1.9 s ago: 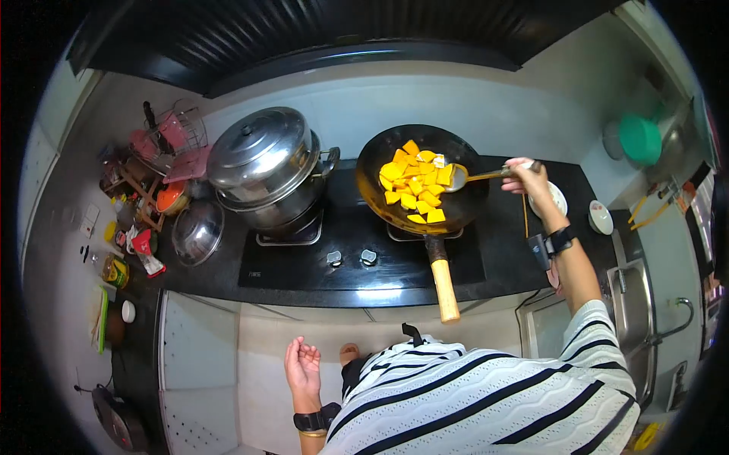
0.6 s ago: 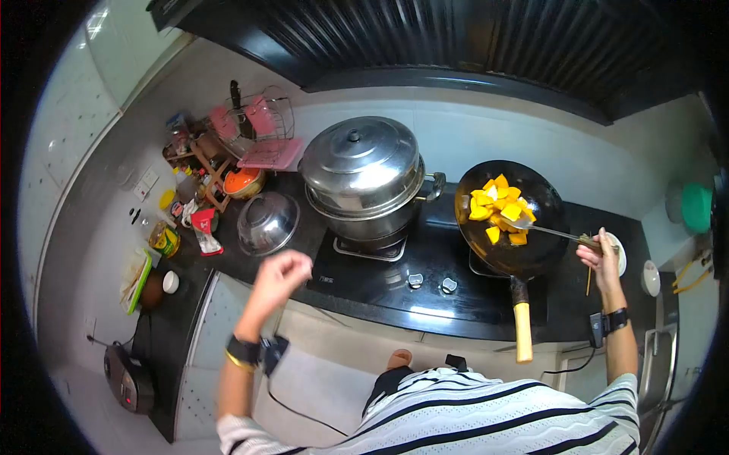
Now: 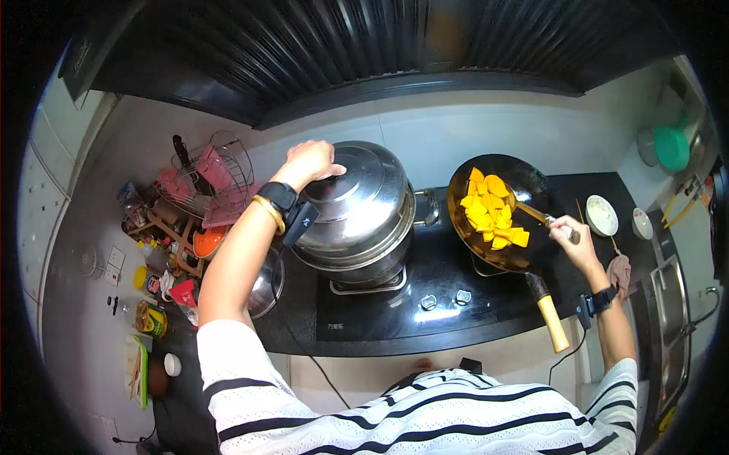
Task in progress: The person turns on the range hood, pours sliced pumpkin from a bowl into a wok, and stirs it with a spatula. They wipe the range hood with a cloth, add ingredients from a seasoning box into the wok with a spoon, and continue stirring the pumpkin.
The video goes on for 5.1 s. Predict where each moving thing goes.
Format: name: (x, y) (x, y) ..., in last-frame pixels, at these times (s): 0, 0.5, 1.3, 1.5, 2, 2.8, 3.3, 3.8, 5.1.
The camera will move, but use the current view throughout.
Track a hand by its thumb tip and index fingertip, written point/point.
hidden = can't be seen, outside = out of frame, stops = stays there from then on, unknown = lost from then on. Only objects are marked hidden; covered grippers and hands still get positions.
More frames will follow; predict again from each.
metal spatula with wooden grip: (536, 215) (533, 242) (543, 206) (539, 225) (526, 232) (547, 233) (592, 228) (548, 217) (551, 225)
domed steel steamer lid: (352, 193) (351, 194) (275, 209) (256, 243) (254, 254) (280, 227) (350, 204) stops
left hand: (341, 169)/(327, 159) (337, 173)/(331, 163) (239, 189)/(234, 177) (224, 218)/(219, 206) (210, 237)/(204, 230) (249, 201)/(244, 191) (333, 174)/(329, 165) (336, 172)/(333, 163) (549, 332)/(542, 331)
right hand: (558, 228)/(558, 226) (555, 265)/(558, 264) (569, 209)/(566, 211) (564, 242)/(564, 241) (556, 240)/(557, 240) (588, 213)/(582, 225) (624, 215)/(622, 226) (566, 235)/(565, 234) (571, 233)/(567, 227)

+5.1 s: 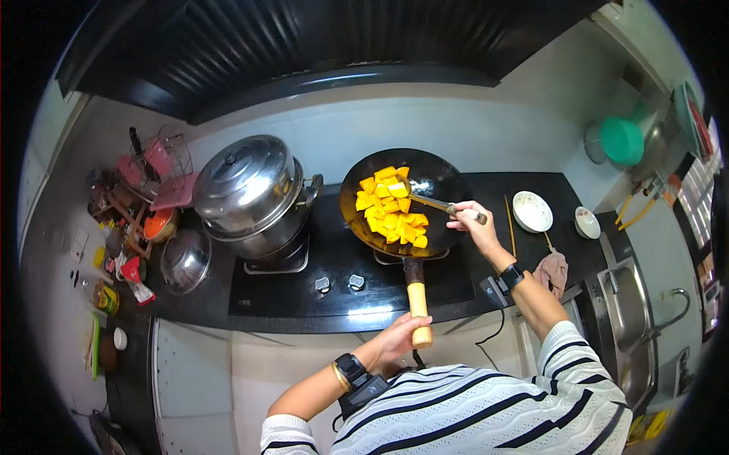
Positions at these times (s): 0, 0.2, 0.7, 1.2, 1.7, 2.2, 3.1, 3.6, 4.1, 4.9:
metal spatula with wooden grip: (435, 204) (436, 216) (440, 224) (481, 205) (428, 209) (465, 213) (447, 187) (438, 248) (445, 226) (492, 197)
left hand: (431, 316)/(428, 317) (424, 314)/(423, 316) (413, 317)/(409, 317) (415, 317)/(411, 315) stops
right hand: (460, 211)/(457, 206) (472, 230)/(468, 225) (486, 188)/(481, 203) (509, 178)/(510, 190) (456, 219)/(452, 216) (497, 172)/(493, 188) (477, 173)/(473, 174) (483, 270)/(472, 267) (480, 250)/(478, 246) (514, 189)/(511, 189)

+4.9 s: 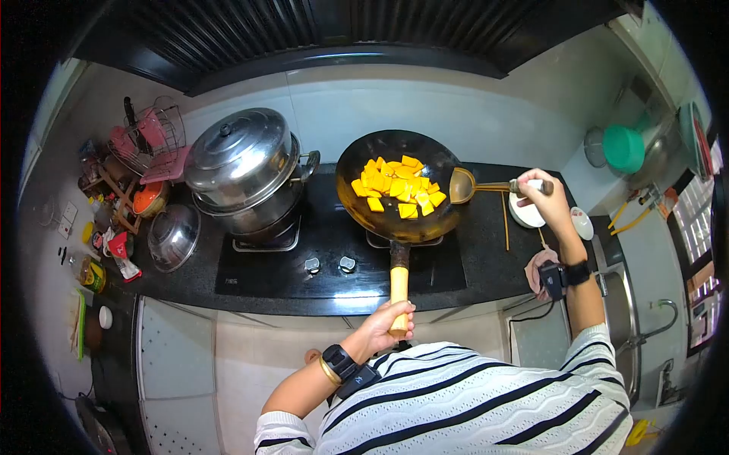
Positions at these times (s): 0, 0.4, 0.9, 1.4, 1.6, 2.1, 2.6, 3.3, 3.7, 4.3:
metal spatula with wooden grip: (496, 187) (432, 194) (479, 194) (452, 181) (490, 183) (430, 185) (415, 215) (451, 174) (409, 169) (459, 246)
right hand: (519, 181)/(516, 181) (459, 204)/(454, 200) (509, 152)/(506, 172) (496, 165)/(488, 176) (519, 163)/(516, 172) (461, 198)/(457, 194) (448, 238)/(444, 234) (479, 173)/(476, 169) (437, 183)/(432, 179) (510, 277)/(502, 272)

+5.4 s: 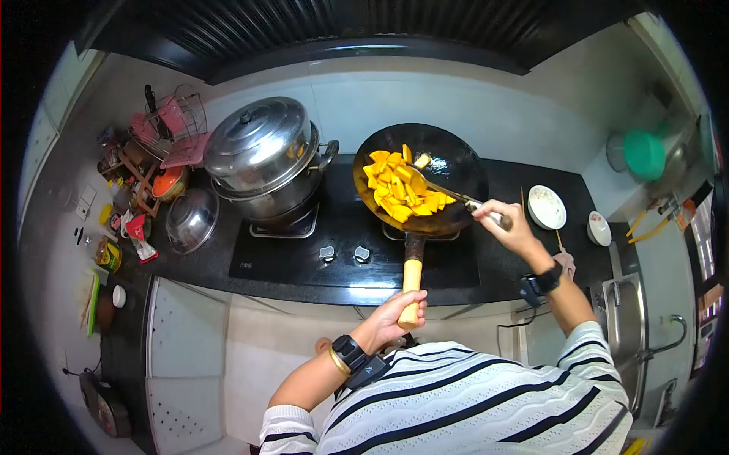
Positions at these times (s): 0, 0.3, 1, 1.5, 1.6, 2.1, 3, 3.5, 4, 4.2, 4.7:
metal spatula with wooden grip: (452, 195) (506, 181) (500, 175) (457, 206) (456, 216) (458, 240) stops
red and white sugar bag: (139, 237) (139, 237) (139, 237) (139, 237) (139, 237) (139, 237) (139, 237) (139, 234) (158, 227) (164, 227) (166, 228)
green lidded seasoning box: hidden hidden hidden hidden hidden hidden (135, 224) (135, 224) (135, 224) (137, 222) (124, 213)
small white seasoning spoon: hidden hidden hidden hidden hidden hidden hidden hidden (139, 225) (139, 225) (125, 218)
left hand: (424, 291)/(421, 292) (425, 291)/(421, 292) (424, 291)/(422, 292) (417, 286)/(422, 291) (416, 286)/(421, 292) (261, 309)/(272, 308) (98, 272)/(103, 272) (117, 246)/(121, 246) (128, 230)/(135, 234) (134, 235)/(139, 240) (117, 225)/(121, 229)
right hand: (484, 211)/(482, 209) (532, 153)/(531, 163) (532, 152)/(529, 164) (487, 244)/(478, 236) (487, 263)/(472, 252) (464, 320)/(471, 325) (187, 298)/(190, 291) (136, 226)/(147, 221) (155, 224)/(157, 224) (159, 225)/(164, 227) (153, 239)/(158, 240)

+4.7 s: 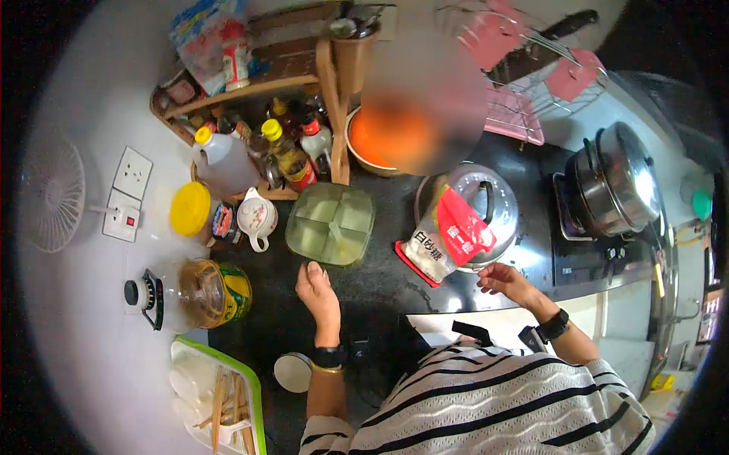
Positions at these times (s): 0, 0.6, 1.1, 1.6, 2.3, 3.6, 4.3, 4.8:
green lidded seasoning box: (330, 225) (570, 297) (640, 328) (676, 292) (647, 253) (680, 261) (668, 259) (668, 259)
small white seasoning spoon: (338, 238) (601, 336) (657, 342) (678, 297) (685, 221) (686, 270) (682, 266) (682, 256)
left hand: (311, 258)/(323, 265) (538, 316)/(545, 298) (641, 313)/(643, 308) (683, 273)/(674, 276) (638, 261)/(642, 247) (680, 270)/(673, 260) (662, 269)/(664, 259) (662, 268)/(663, 263)
right hand: (483, 277)/(481, 274) (610, 337)/(614, 324) (657, 345)/(660, 345) (679, 300)/(679, 299) (694, 224)/(693, 223) (686, 270)/(689, 269) (687, 260)/(686, 258) (689, 248)/(688, 247)

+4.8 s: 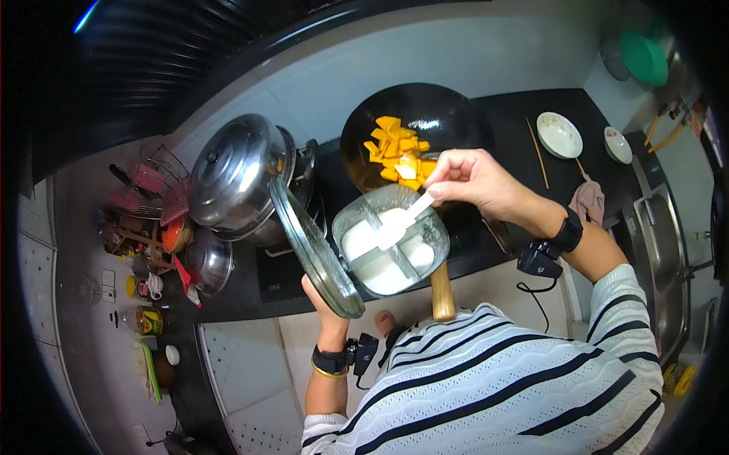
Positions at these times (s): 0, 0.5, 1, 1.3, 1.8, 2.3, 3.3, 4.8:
metal spatula with wooden grip: (487, 224) (487, 224) (487, 224) (487, 224) (487, 224) (487, 224) (492, 142) (444, 200)
green lidded seasoning box: (390, 240) (360, 267) (330, 274) (221, 307) (174, 313) (168, 302) stops
small white seasoning spoon: (406, 221) (419, 120) hidden hidden hidden hidden hidden hidden
left hand: (341, 269)/(330, 261) (315, 297)/(308, 292) (274, 287)/(290, 300) (189, 322)/(203, 325) (171, 317)/(176, 315) unknown
right hand: (433, 187)/(431, 183) (442, 106)/(442, 106) (341, 287)/(312, 238) (404, 236)/(380, 198) (245, 327)/(254, 310) unknown

